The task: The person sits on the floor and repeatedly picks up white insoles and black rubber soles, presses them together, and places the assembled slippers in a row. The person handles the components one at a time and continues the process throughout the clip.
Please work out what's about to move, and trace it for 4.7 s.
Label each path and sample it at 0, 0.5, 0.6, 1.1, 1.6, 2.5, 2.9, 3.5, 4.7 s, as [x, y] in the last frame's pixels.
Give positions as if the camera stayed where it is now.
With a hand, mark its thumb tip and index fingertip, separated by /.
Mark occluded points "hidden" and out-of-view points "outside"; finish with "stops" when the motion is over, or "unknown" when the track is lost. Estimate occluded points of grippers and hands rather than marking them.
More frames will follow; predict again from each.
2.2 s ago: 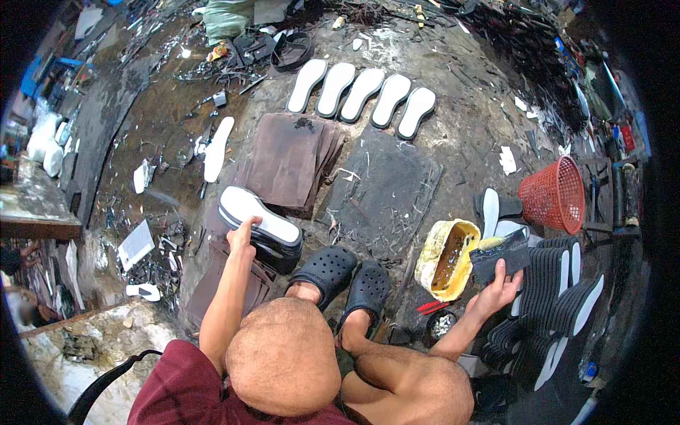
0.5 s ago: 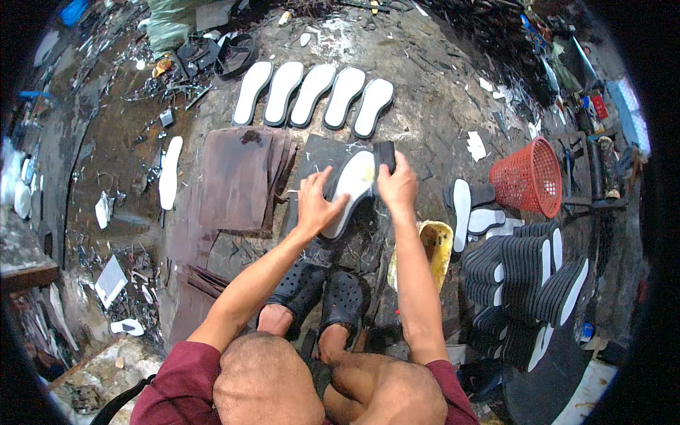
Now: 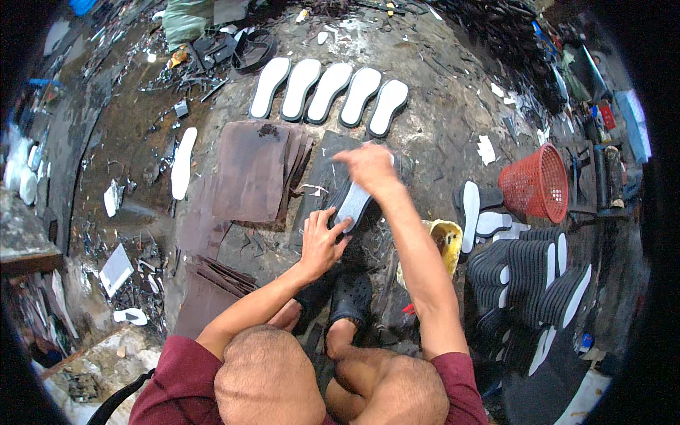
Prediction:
black glue spreader: [342, 158] [344, 168] [311, 191] [367, 181] [372, 177] [371, 158] [335, 212] [449, 214] [439, 181]
black sole with white insole: [356, 199] [356, 193] [359, 186] [353, 201] [355, 196] [365, 181] [362, 182] [366, 183] [408, 117]
left hand: [347, 240]/[348, 221] [339, 240]/[341, 218] [306, 217]/[300, 199] [337, 247]/[321, 200] [342, 240]/[326, 190] [357, 222]/[333, 175] [302, 209]/[291, 186] [345, 224]/[323, 174] [343, 228]/[333, 200]
right hand: [351, 168]/[339, 158] [359, 179]/[350, 169] [332, 200]/[326, 192] [387, 195]/[376, 176] [393, 176]/[375, 172] [386, 173]/[377, 157] [352, 223]/[338, 209] [450, 227]/[457, 206] [438, 192]/[445, 181]

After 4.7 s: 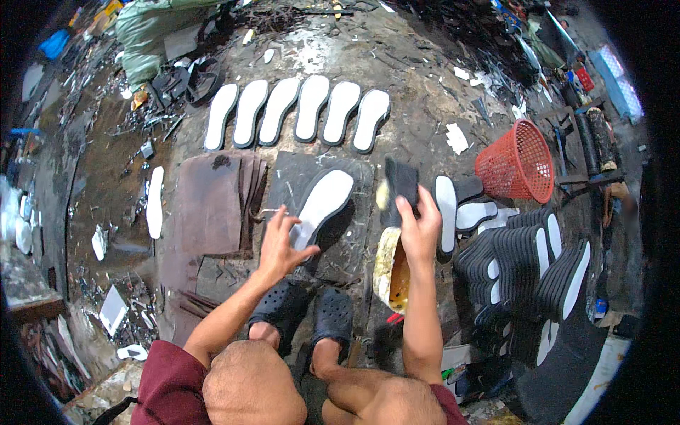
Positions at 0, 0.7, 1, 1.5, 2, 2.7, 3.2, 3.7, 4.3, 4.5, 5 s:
black glue spreader: [401, 185] [257, 232] [323, 173] [286, 230] [326, 199] [315, 197] [297, 227] [331, 235] [453, 231] [459, 240] [380, 178]
black sole with white insole: [321, 207] [316, 206] [315, 212] [311, 215] [309, 215] [313, 192] [311, 196] [311, 196] [399, 136] [397, 126] [394, 131]
black sole with white insole: hidden hidden hidden hidden hidden hidden hidden hidden [315, 194] [315, 194] [317, 208]
left hand: [312, 247]/[297, 220] [310, 261]/[299, 239] [319, 255]/[309, 229] [243, 221]/[233, 205] [306, 260]/[281, 219] [316, 235]/[282, 192] [289, 242]/[269, 219] [274, 234]/[259, 213] [393, 171]/[375, 125] [399, 158]/[383, 117] [316, 260]/[305, 240]
right hand: [401, 198]/[408, 183] [276, 234]/[262, 231] [335, 181]/[326, 170] [311, 247]/[298, 230] [341, 193]/[325, 191] [320, 206]/[318, 187] [315, 233]/[302, 222] [350, 258]/[346, 236] [448, 245]/[455, 234] [453, 251]/[463, 239] [381, 188]/[385, 177]

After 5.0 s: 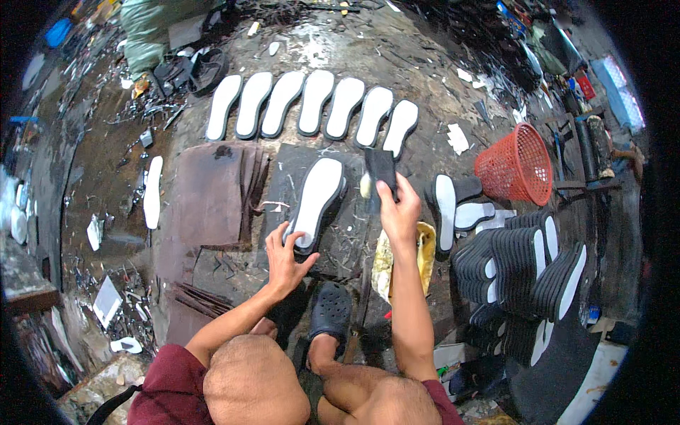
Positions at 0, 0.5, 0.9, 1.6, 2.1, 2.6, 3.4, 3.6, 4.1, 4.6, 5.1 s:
black glue spreader: [380, 173] [325, 162] [321, 160] [315, 190] [323, 177] [309, 199] [292, 229] [291, 237] [431, 222] [472, 245] [436, 216]
black sole with white insole: [317, 202] [311, 210] [311, 199] [300, 201] [306, 201] [311, 196] [316, 193] [316, 193] [319, 189] [422, 153] [418, 142]
left hand: [313, 254]/[303, 233] [305, 258]/[301, 236] [308, 248]/[303, 225] [281, 242]/[256, 209] [300, 249]/[274, 208] [298, 248]/[274, 202] [262, 236]/[247, 212] [257, 226]/[252, 207] [306, 234]/[273, 186] [409, 182]/[401, 139] [352, 219]/[350, 197]
right hand: [381, 184]/[386, 172] [333, 171]/[334, 160] [329, 171]/[321, 162] [333, 205]/[326, 189] [338, 173]/[320, 175] [326, 213]/[316, 198] [312, 240]/[295, 228] [309, 248]/[293, 236] [422, 236]/[434, 224] [464, 255]/[471, 248] [432, 229]/[442, 218]

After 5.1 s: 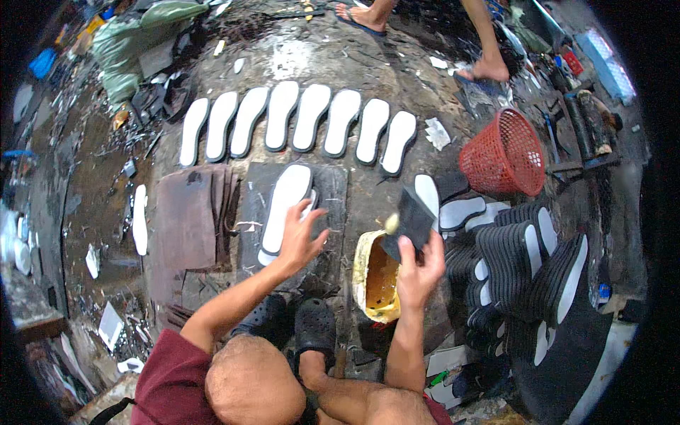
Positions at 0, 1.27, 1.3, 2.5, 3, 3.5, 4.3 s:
black glue spreader: [409, 223] [254, 238] [250, 245] [290, 216] [278, 235] [308, 243] [455, 253]
black sole with white insole: [285, 207] [285, 207] [285, 207] [288, 215] [291, 203] [285, 203] [425, 148]
left hand: [328, 231]/[323, 209] [234, 248]/[226, 235] [225, 246]/[218, 233] [284, 252]/[252, 213] [273, 253]/[240, 225] [265, 241]/[245, 214] [422, 180]/[404, 135]
right hand: [406, 238]/[417, 224] [275, 243]/[268, 237] [271, 250]/[264, 243] [297, 224]/[293, 209] [297, 241]/[283, 227] [325, 265]/[322, 244] [448, 259]/[458, 250]

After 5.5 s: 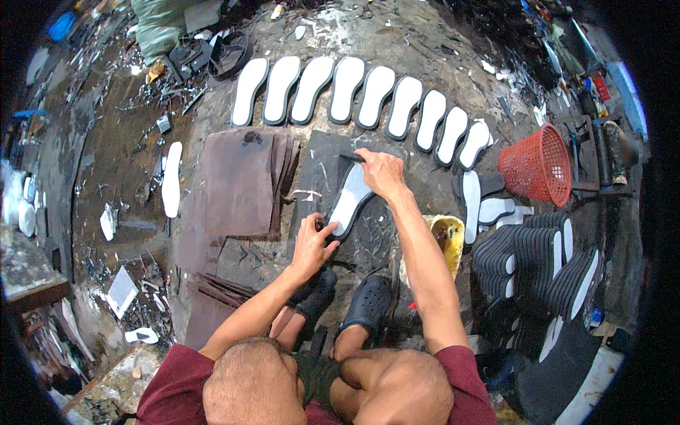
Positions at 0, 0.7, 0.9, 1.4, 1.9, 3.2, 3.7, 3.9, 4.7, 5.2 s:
black glue spreader: [352, 158] [350, 203] [361, 163] [367, 170] [332, 244] [434, 299] stops
black sole with white insole: [350, 202] [349, 196] [354, 202] [352, 199] [356, 196] [421, 189] [496, 162] [498, 160] [496, 153] [496, 153]
black sole with grey insole: [471, 206] [471, 206] [471, 206] [471, 206] [471, 206] [471, 206] [471, 206] [471, 206] [464, 210] [403, 180]
left hand: [335, 242]/[334, 223] [289, 219]/[284, 202] [340, 248]/[325, 205] [336, 245]/[321, 204] [295, 224]/[291, 206] [390, 250]/[364, 186] [364, 266]/[369, 241] [346, 294]/[355, 278] [352, 291]/[358, 271] [410, 211]/[408, 189]
right hand: [367, 166]/[359, 154] [354, 218]/[348, 204] [383, 170]/[370, 161] [385, 181]/[372, 169] [345, 253]/[334, 241] [443, 271]/[462, 257] [486, 174]/[498, 171] [496, 172]/[502, 167] [450, 216]/[472, 183] [465, 174]/[468, 149]

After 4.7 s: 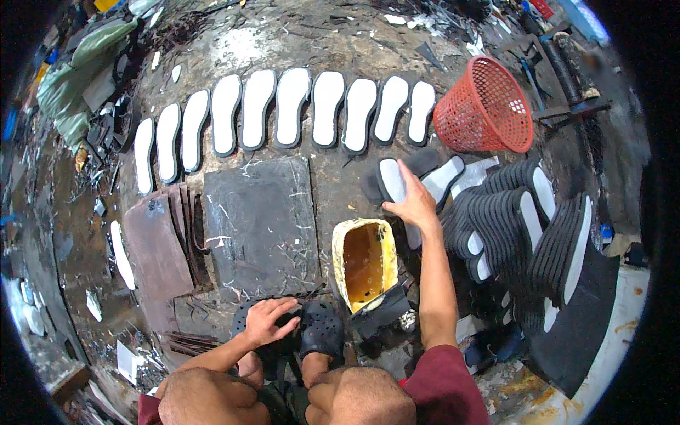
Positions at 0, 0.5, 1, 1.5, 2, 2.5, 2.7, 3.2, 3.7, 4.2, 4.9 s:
black sole with grey insole: [398, 197] [252, 224] [252, 231] [229, 233] [243, 226] [238, 233] [231, 225] [227, 227] [229, 225] [209, 238] [184, 239]
black sole with grey insole: [422, 163] [422, 163] [336, 206] [258, 250] [261, 212] [247, 229] [243, 223] [239, 223] [241, 222] [221, 222] [209, 227]
black sole with grey insole: [442, 181] [442, 181] [442, 181] [429, 185] [254, 278] [251, 238] [248, 233] [244, 234] [246, 233] [222, 225] [207, 239]
stack of black soles with grey insoles: [562, 248] [562, 248] [562, 248] [562, 248] [562, 248] [562, 248] [560, 244] [566, 243] [557, 240] [246, 252] [269, 212]
left hand: [297, 319]/[294, 299] [288, 246]/[293, 212] [252, 243]/[284, 224] [264, 264]/[278, 247] [245, 264]/[264, 250] [255, 261]/[228, 228] [250, 256]/[222, 227] [251, 257]/[220, 228] [251, 253]/[218, 227] [223, 232]/[215, 217] [245, 260]/[195, 226]
right hand: [388, 206]/[403, 160] [380, 159]/[375, 127] [338, 202]/[357, 141] [413, 179]/[448, 177] [277, 277]/[262, 271] [552, 282]/[557, 310] [576, 275]/[538, 270] [569, 281]/[558, 271] [548, 321]/[557, 279] [258, 229]/[228, 195] [259, 259]/[297, 209]

